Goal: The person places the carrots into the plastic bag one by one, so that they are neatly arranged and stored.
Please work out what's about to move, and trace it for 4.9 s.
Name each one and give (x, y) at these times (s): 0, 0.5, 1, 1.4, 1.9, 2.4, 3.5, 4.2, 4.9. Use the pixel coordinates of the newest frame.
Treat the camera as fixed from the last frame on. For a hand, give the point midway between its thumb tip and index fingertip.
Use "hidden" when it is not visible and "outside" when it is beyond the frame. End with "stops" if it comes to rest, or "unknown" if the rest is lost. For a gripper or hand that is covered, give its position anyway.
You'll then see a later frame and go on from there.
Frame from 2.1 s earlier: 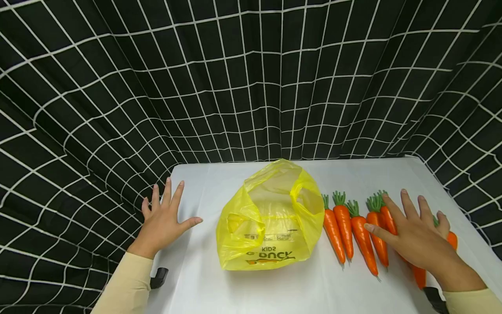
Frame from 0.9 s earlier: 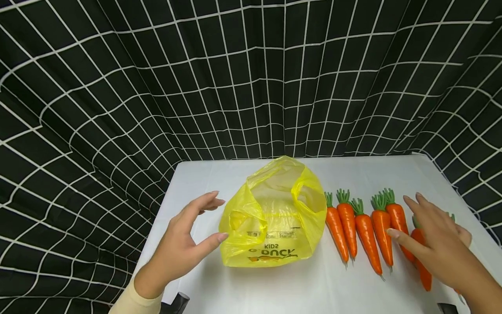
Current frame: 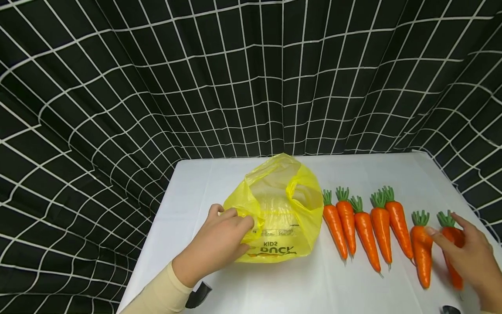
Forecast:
orange carrot with green top: (453, 250) (451, 248) (449, 248) (447, 249) (446, 242) (441, 225) (393, 213) (383, 201) (370, 192)
left hand: (253, 241) (246, 224) (241, 215) (234, 205) (221, 192) stops
right hand: (451, 224) (463, 235) (462, 236) (460, 241) (461, 234) (461, 214) (409, 200) (401, 194) (386, 186)

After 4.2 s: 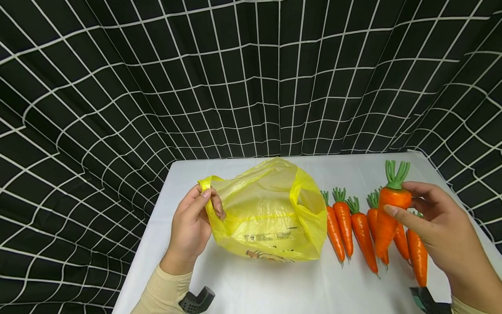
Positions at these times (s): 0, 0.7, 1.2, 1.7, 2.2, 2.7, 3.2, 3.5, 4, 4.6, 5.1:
orange carrot with green top: (390, 214) (376, 205) (365, 198) (337, 191) (308, 186) (267, 189) (253, 188) (245, 201) (248, 191) (254, 175) (246, 199)
right hand: (398, 196) (384, 188) (372, 182) (343, 176) (316, 173) (274, 175) (260, 173) (249, 184) (255, 174) (263, 162) (250, 184)

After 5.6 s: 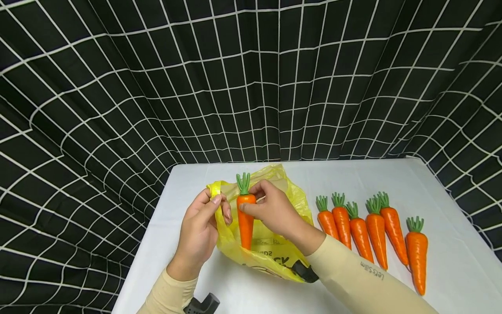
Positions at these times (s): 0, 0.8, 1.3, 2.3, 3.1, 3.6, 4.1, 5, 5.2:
yellow plastic bag: (264, 227) (265, 230) (265, 235) (259, 236) (257, 236) (256, 234) stops
orange carrot with green top: (246, 215) (251, 225) (251, 230) (240, 233) (235, 234) stops
left hand: (227, 198) (228, 199) (230, 203) (226, 210) (224, 209) (219, 207) stops
right hand: (249, 200) (253, 212) (252, 220) (241, 219) (241, 217) (244, 209) (255, 196) (298, 184) (305, 184)

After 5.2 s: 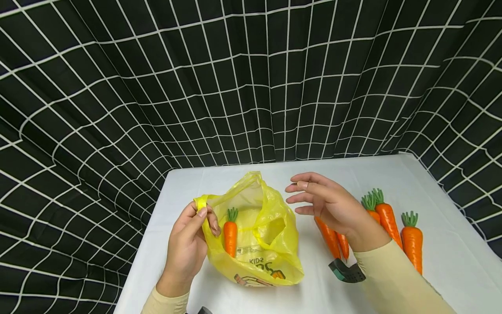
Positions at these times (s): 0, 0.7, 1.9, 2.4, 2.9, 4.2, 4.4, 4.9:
orange carrot with green top: (413, 249) (413, 249) (413, 249) (413, 249) (405, 247) (407, 244) (405, 242) (401, 238)
right hand: (299, 183) (337, 187) unknown

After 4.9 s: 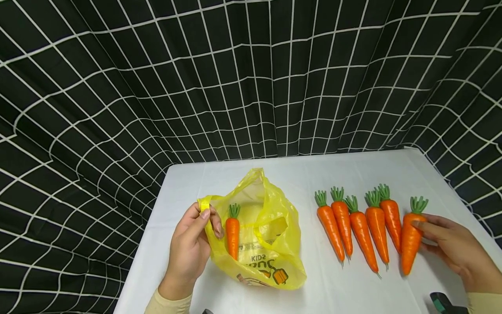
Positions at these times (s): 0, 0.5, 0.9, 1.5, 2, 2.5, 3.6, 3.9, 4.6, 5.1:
orange carrot with green top: (411, 237) (403, 233) (392, 232) (375, 236) (362, 242) (349, 247) (313, 247) (303, 245) (276, 238) (257, 232)
right hand: (422, 218) (412, 214) (398, 212) (380, 213) (368, 216) (354, 220) (317, 219) (305, 218) (278, 212) (259, 208)

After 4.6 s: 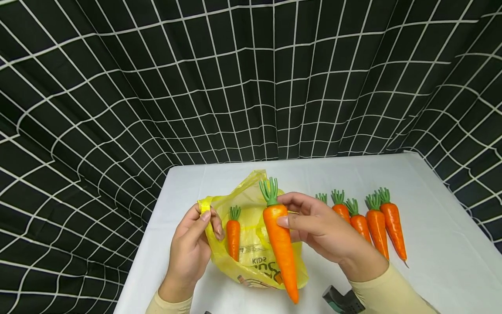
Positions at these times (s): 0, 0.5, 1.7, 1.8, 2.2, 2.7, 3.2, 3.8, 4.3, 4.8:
orange carrot with green top: (280, 240) (260, 234) (253, 223) (254, 222) (257, 225) (253, 231) (250, 232) (249, 238) stops
right hand: (280, 214) (261, 210) (257, 205) (258, 203) (260, 207) (257, 215) (255, 217) (256, 217) (255, 217) (260, 215)

